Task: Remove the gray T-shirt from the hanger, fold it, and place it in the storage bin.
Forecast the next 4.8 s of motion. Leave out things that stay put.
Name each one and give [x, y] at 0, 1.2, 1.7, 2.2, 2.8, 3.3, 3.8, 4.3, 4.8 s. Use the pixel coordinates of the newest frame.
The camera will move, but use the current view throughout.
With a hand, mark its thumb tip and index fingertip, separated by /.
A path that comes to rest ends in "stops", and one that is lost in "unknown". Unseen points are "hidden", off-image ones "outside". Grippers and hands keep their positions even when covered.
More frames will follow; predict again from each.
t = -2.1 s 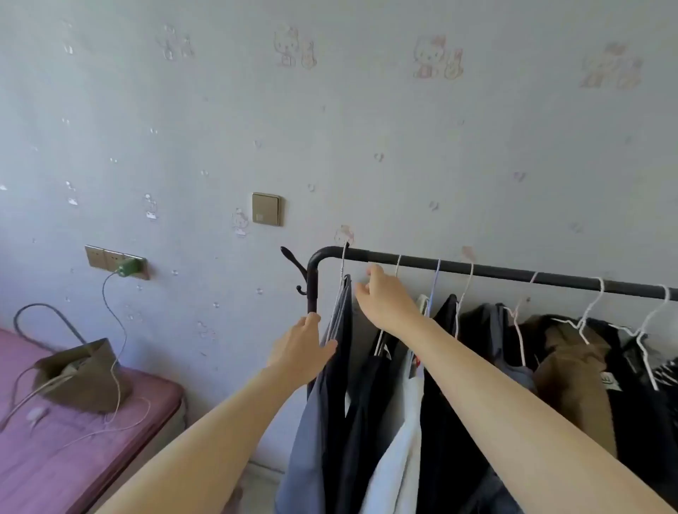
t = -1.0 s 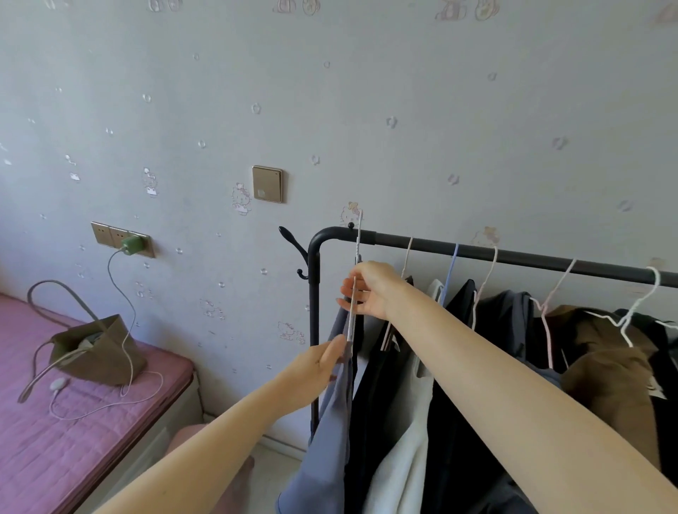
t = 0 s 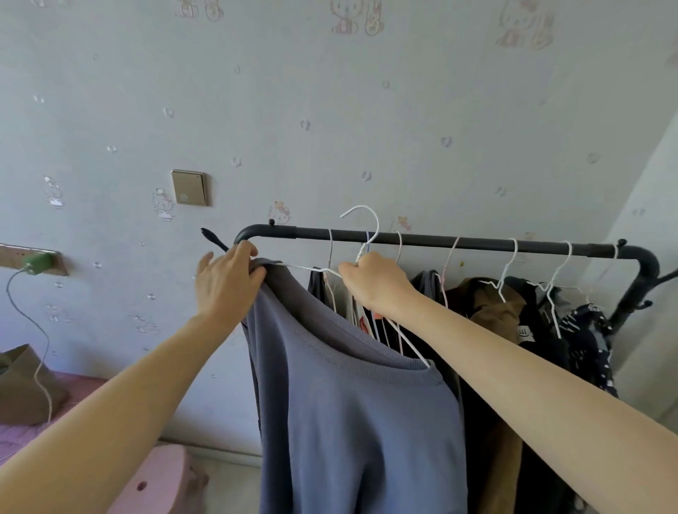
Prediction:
gray T-shirt: [355, 429] [207, 426] [189, 410] [151, 405] [78, 403] [76, 414] outside hidden hidden
white wire hanger: [355, 302] [323, 307] [298, 295] [286, 309] [285, 296] [285, 296] [285, 296] hidden hidden
left hand: [251, 264]/[249, 255] [186, 288]/[179, 304] [188, 296]/[193, 308] [152, 277]/[150, 291] [63, 223]/[47, 237] outside outside unknown
right hand: [349, 265]/[360, 286] [302, 244]/[306, 255] [293, 258]/[283, 252] [281, 283]/[280, 285] [129, 349]/[131, 359] [79, 372]/[120, 380] [42, 389]/[53, 402] unknown

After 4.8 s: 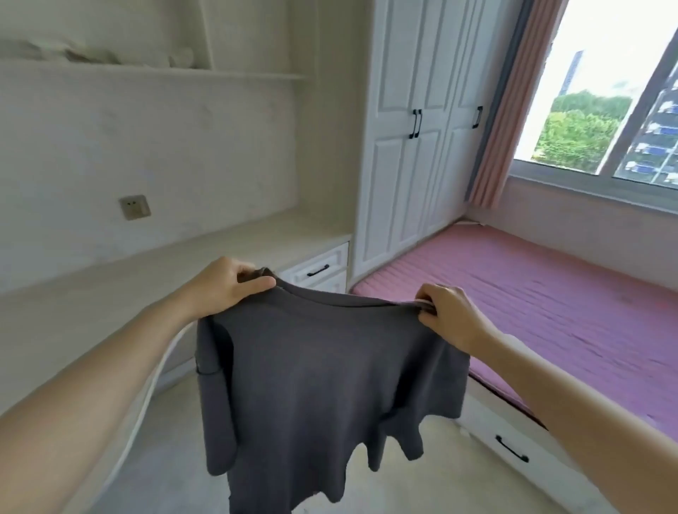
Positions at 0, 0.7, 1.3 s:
gray T-shirt: [323, 387] [129, 334] [81, 307]
left hand: [283, 276]/[252, 297] [8, 295]/outside outside
right hand: [425, 313]/[421, 309] [197, 246]/[193, 249] [100, 219]/[105, 226]

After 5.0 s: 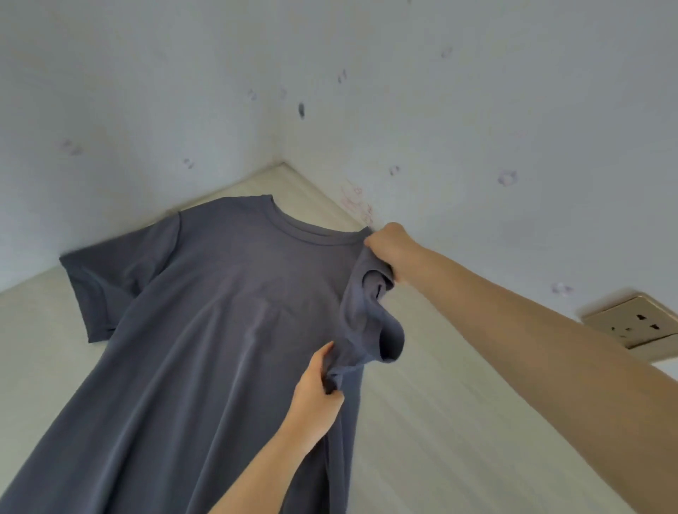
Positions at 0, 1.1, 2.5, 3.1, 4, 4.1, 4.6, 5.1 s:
gray T-shirt: [222, 366] [226, 341] [210, 435] [196, 457] [173, 425] [174, 424] [187, 419] [190, 407]
left hand: [335, 390]/[338, 344] [243, 328]/[244, 308] [272, 490]/[281, 487] outside outside outside outside [177, 475]/[172, 484]
right hand: [373, 245]/[370, 247] [374, 254]/[378, 250] [308, 405]/[282, 421] [281, 426]/[274, 431] [241, 400]/[247, 385] [239, 399]/[245, 383] [270, 326]/[268, 309] [345, 285]/[363, 290]

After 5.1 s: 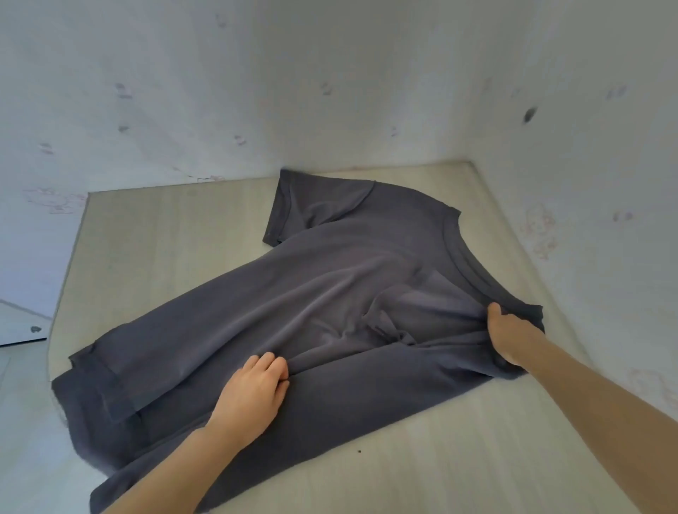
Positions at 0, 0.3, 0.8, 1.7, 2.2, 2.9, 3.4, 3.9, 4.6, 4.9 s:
gray T-shirt: [312, 334] [332, 325] [349, 309] [352, 303] [341, 339] [336, 354] [331, 345] [322, 348] [343, 354] [335, 359]
left hand: [287, 379]/[282, 384] [310, 360]/[305, 361] [312, 233]/[309, 226] [321, 206]/[323, 217] [353, 299]/[349, 298] [272, 290]/[273, 278] [197, 305]/[197, 276] [167, 308]/[175, 290] [172, 401]/[193, 382] [297, 353]/[305, 343]
right hand: [490, 307]/[503, 322] [522, 330]/[523, 329] [465, 230]/[472, 221] [454, 191]/[458, 189] [494, 265]/[491, 266] [360, 288]/[347, 268] [313, 303]/[311, 281] [324, 281]/[302, 273] [357, 339]/[337, 324] [427, 298]/[424, 282]

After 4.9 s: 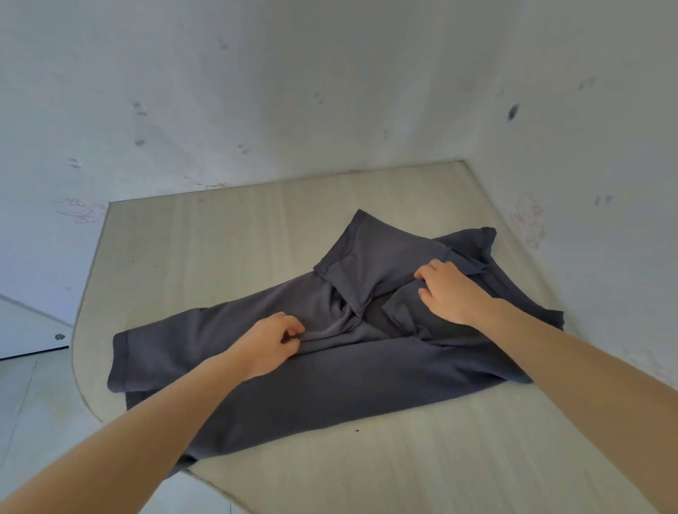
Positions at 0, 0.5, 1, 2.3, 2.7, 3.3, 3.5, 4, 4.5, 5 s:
gray T-shirt: [334, 344] [336, 332] [337, 331] [336, 343] [335, 360] [364, 392] [355, 394] [345, 407] [335, 418] [300, 454]
left hand: [297, 338]/[304, 330] [356, 274]/[348, 262] [379, 296]/[385, 286] [332, 338]/[356, 305] [308, 372]/[312, 337] [271, 409]/[301, 395] [214, 416]/[267, 400] [211, 422]/[250, 393] [203, 467]/[208, 455] [158, 503]/[188, 461]
right hand: [419, 285]/[417, 271] [432, 244]/[440, 237] [474, 281]/[468, 279] [481, 347]/[487, 340] [429, 386]/[429, 351] [454, 425]/[455, 372] [391, 486]/[383, 423] outside outside outside

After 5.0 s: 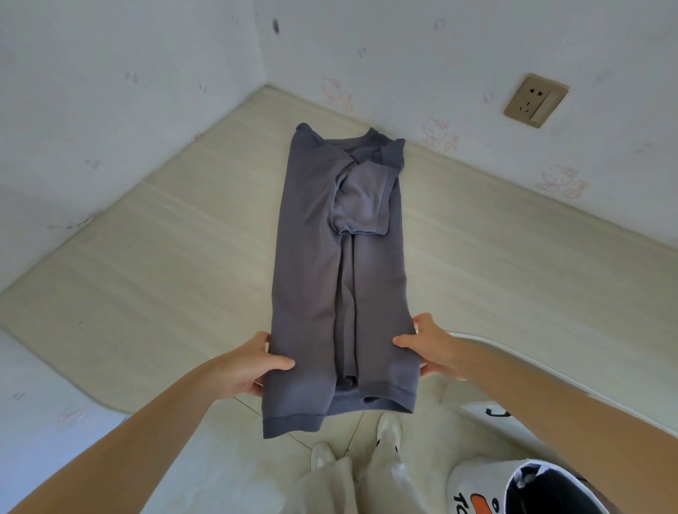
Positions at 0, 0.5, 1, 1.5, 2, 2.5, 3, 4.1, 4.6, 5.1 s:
gray T-shirt: [339, 276] [342, 223] [342, 217] [342, 216] [340, 218] [344, 221] [342, 196] [341, 198] [355, 210] [444, 263]
left hand: [294, 363]/[285, 345] [291, 256]/[294, 263] [294, 223]/[289, 232] [288, 222]/[282, 226] [267, 237]/[292, 214] [288, 241]/[307, 225] [289, 176]/[296, 197] [292, 188]/[284, 192] [309, 184]/[310, 190] [405, 207]/[410, 209]
right hand: [393, 339]/[406, 330] [402, 269]/[401, 268] [399, 232]/[397, 233] [395, 216]/[400, 220] [410, 229]/[388, 218] [404, 239]/[380, 222] [394, 186]/[391, 205] [387, 170]/[389, 178] [408, 190]/[406, 197] [513, 267]/[502, 277]

